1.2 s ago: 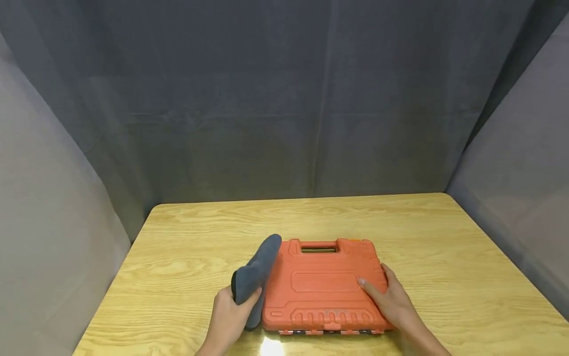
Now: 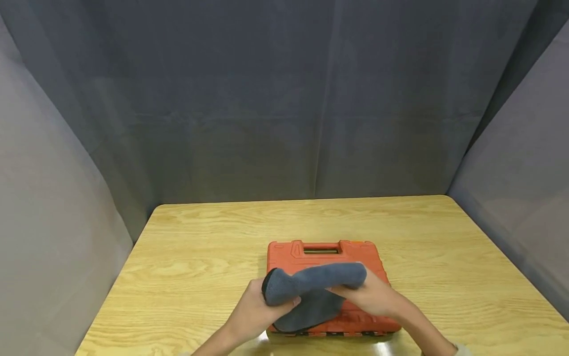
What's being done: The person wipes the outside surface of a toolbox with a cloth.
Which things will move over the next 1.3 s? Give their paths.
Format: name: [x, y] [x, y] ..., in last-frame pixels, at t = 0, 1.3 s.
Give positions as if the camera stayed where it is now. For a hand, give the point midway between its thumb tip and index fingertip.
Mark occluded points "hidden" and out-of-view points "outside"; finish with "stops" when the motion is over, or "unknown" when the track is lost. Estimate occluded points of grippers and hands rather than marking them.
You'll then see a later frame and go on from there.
dark blue-gray cloth: [311, 293] [421, 232]
right hand: [325, 277] [435, 225]

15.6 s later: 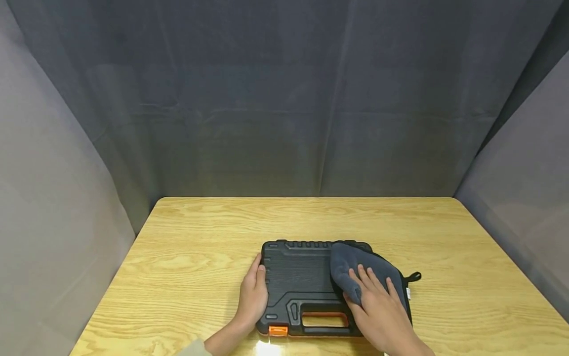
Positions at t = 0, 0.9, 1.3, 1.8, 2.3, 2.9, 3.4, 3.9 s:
dark blue-gray cloth: [368, 280] [294, 296] [331, 294] [375, 295] [316, 299] [292, 316] [313, 314] [339, 317]
right hand: [350, 280] [283, 309] [318, 306] [357, 300] [309, 302] [284, 350] [306, 344] [331, 348]

